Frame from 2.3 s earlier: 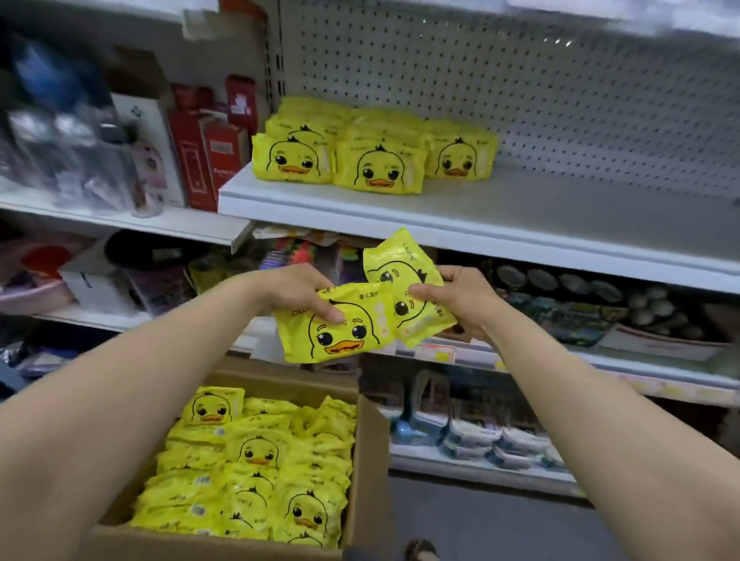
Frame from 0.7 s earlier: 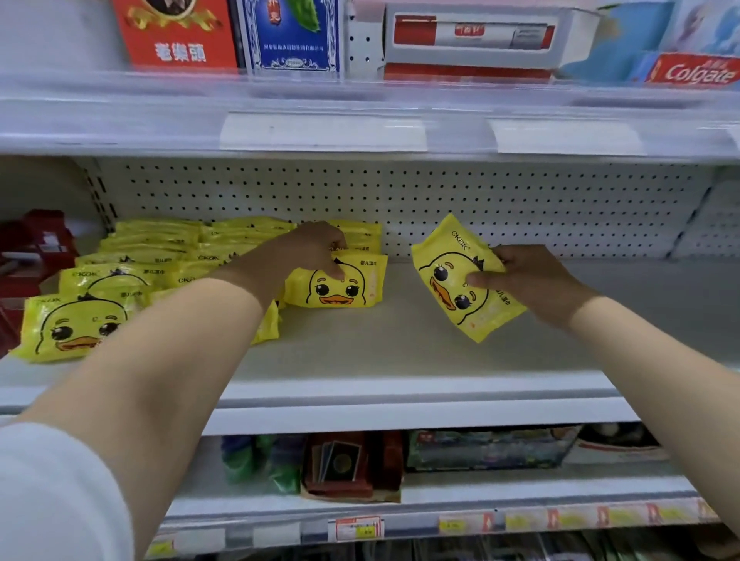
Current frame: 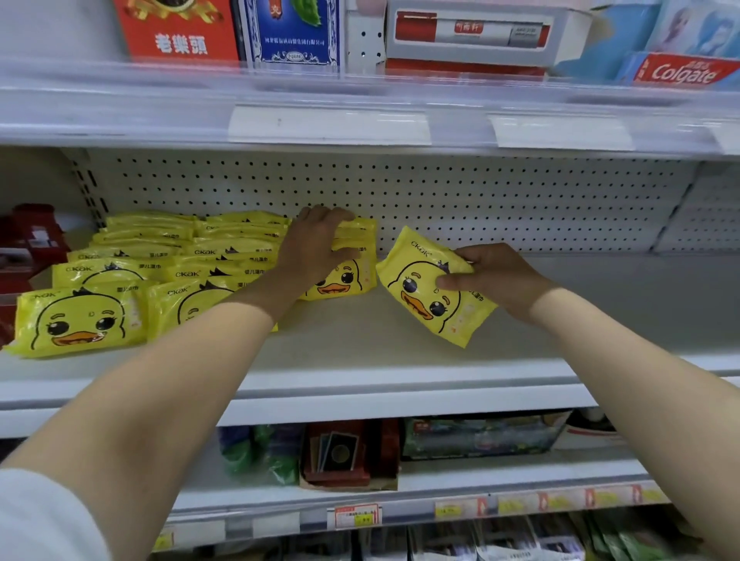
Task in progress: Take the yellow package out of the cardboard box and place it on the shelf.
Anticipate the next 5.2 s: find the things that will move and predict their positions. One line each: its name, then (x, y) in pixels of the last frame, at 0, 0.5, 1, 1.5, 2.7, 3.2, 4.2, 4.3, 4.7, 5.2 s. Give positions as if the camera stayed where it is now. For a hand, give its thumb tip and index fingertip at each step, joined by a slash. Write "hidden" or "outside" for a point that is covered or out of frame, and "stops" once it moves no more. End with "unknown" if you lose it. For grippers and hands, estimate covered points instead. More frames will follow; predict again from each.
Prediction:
yellow duck wipes package: (338, 273) (337, 257) (337, 257) (337, 257) (337, 257) hidden hidden hidden hidden hidden
yellow duck wipes package: (434, 287) (374, 348) (356, 344) (339, 286) (338, 279) (337, 280) (334, 283) stops
left hand: (359, 255)/(350, 218) (354, 318)/(347, 307) (333, 314)/(327, 306) (320, 267)/(314, 263) (319, 292)/(315, 241) (333, 235)/(338, 242) (341, 242)/(327, 248) (339, 238)/(325, 243) (290, 232)/(275, 229) (21, 401)/(6, 350)
right hand: (437, 287)/(434, 271) (392, 328)/(391, 293) (390, 317)/(392, 311) (370, 264)/(374, 248) (354, 262)/(365, 240) (367, 237)/(360, 240) (355, 246)/(364, 243) (355, 247)/(366, 237) (344, 226)/(357, 208) (57, 411)/(91, 334)

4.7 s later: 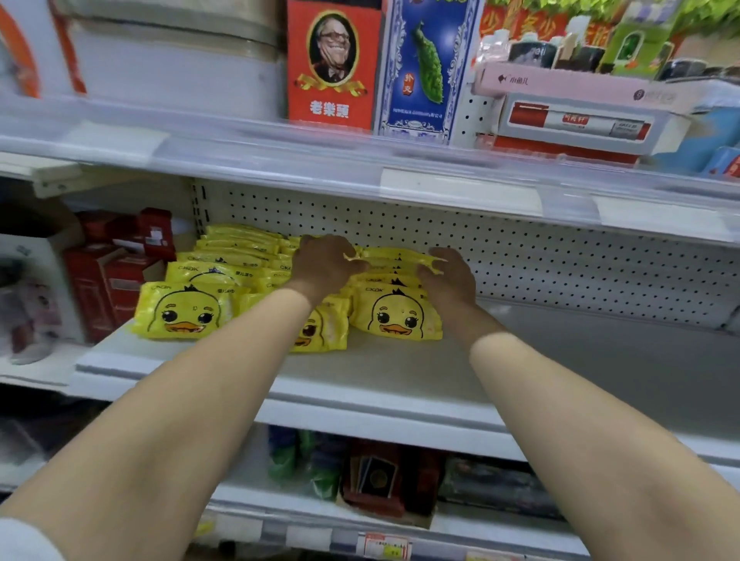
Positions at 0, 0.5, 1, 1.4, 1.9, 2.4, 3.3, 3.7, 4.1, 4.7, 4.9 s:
yellow duck wipes package: hidden hidden hidden hidden outside outside outside outside outside (421, 515) (460, 444)
yellow duck wipes package: hidden hidden outside outside outside outside outside outside outside outside (538, 540)
left hand: (369, 262)/(354, 257) (149, 374)/(141, 330) outside/(46, 541) outside outside outside outside outside outside outside/(412, 493) (494, 472)/(450, 435)
right hand: (416, 263)/(430, 249) (178, 388)/(205, 328) outside/(121, 530) outside outside outside outside outside outside outside (542, 559)/(519, 530)

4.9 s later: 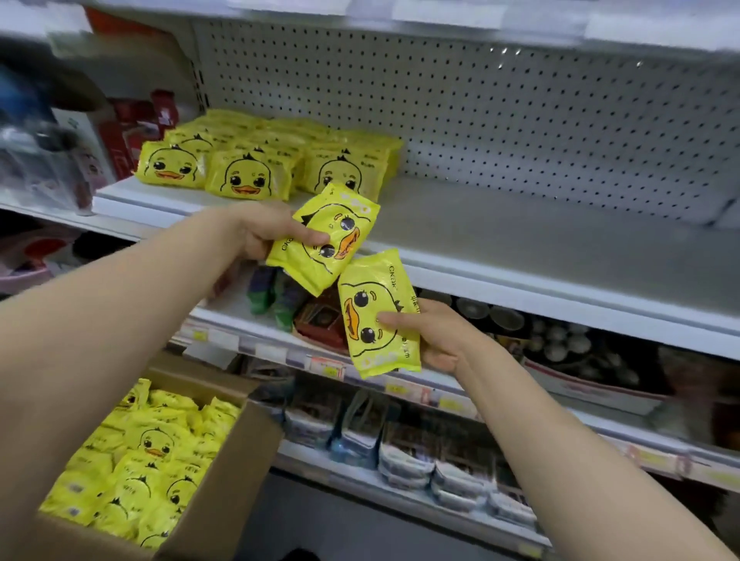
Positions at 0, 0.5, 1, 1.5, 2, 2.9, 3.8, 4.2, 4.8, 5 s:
yellow duck wipes package: (325, 237) (424, 147) (432, 156) stops
yellow duck wipes package: (379, 313) (475, 215) (493, 195) (488, 191) (479, 187) (465, 205) (364, 215) (340, 185) stops
left hand: (331, 245)/(331, 241) (422, 156)/(421, 147) (432, 164)/(432, 147) (428, 167)/(432, 152) (426, 169)/(432, 150) (457, 179)/(461, 165) (339, 187)/(334, 179) (321, 160)/(317, 155) (315, 161)/(311, 134) (295, 210)/(288, 173)
right hand: (380, 326)/(376, 314) (464, 232)/(468, 223) (499, 201)/(512, 186) (493, 194)/(505, 183) (485, 191)/(495, 180) (473, 205)/(498, 179) (391, 199)/(397, 195) (360, 167)/(365, 166) (376, 178)/(394, 156) (353, 209)/(380, 177)

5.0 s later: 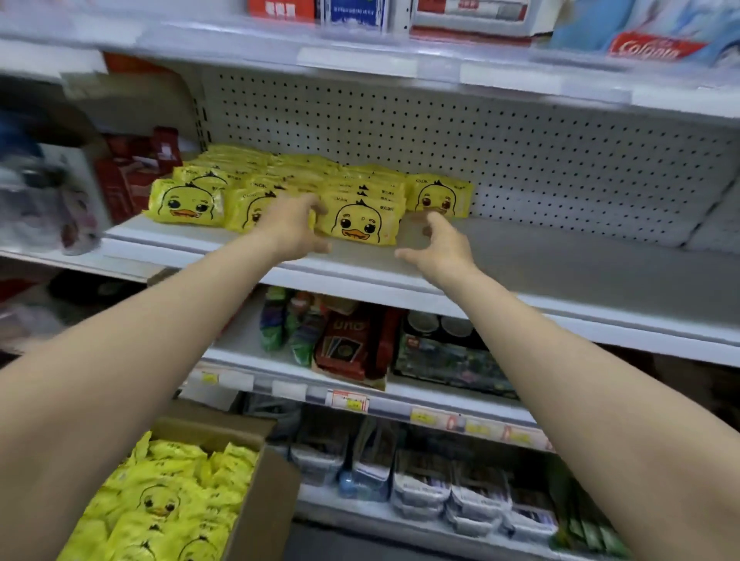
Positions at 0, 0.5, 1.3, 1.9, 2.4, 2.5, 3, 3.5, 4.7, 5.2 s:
yellow duck wipes package: hidden hidden outside outside (60, 550) (54, 544) (53, 463) (106, 363) (358, 234) (359, 236)
yellow duck wipes package: (160, 500) (160, 500) (160, 500) (155, 498) (142, 499) (143, 496) (160, 450) (206, 358) (442, 197) (451, 192)
left hand: (335, 252)/(324, 216) (214, 435)/(200, 372) (28, 533)/(38, 511) outside/(86, 544) (85, 517)/(91, 526) (87, 500)/(89, 517) (43, 472)/(75, 463) (84, 365)/(118, 366) (360, 227)/(364, 216) (359, 229)/(366, 205)
right hand: (396, 249)/(416, 217) (288, 414)/(297, 351) (103, 505)/(137, 478) (151, 504)/(181, 484) (154, 487)/(165, 487) (156, 477)/(171, 477) (135, 460)/(169, 450) (205, 376)/(216, 367) (452, 205)/(457, 200) (462, 199)/(465, 193)

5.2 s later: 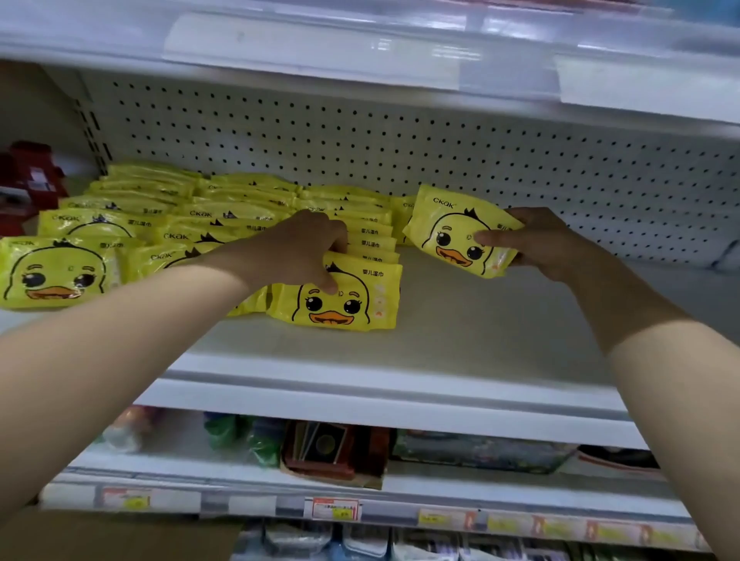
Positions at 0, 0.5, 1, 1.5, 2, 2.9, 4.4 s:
yellow duck wipes package: (464, 232) (457, 243) (436, 233) (436, 228) (442, 233) stops
left hand: (336, 294)/(343, 254) (452, 230)/(444, 199) (425, 225)/(413, 201) (417, 215)/(403, 173) (221, 266)/(207, 198) outside outside
right hand: (477, 239)/(477, 228) (470, 246)/(471, 231) (448, 233)/(462, 222) (454, 218)/(484, 190) (276, 252)/(301, 188) outside outside

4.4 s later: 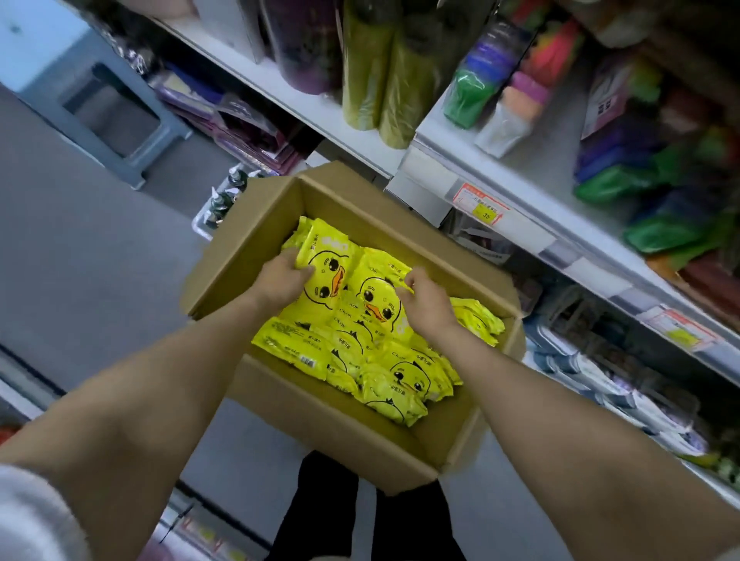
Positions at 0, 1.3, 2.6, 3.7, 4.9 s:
yellow duck wipes package: (320, 273) outside outside outside hidden
yellow duck wipes package: (380, 294) outside outside outside hidden
left hand: (313, 266)/(300, 251) outside outside outside unknown
right hand: (398, 288)/(405, 288) outside outside outside unknown

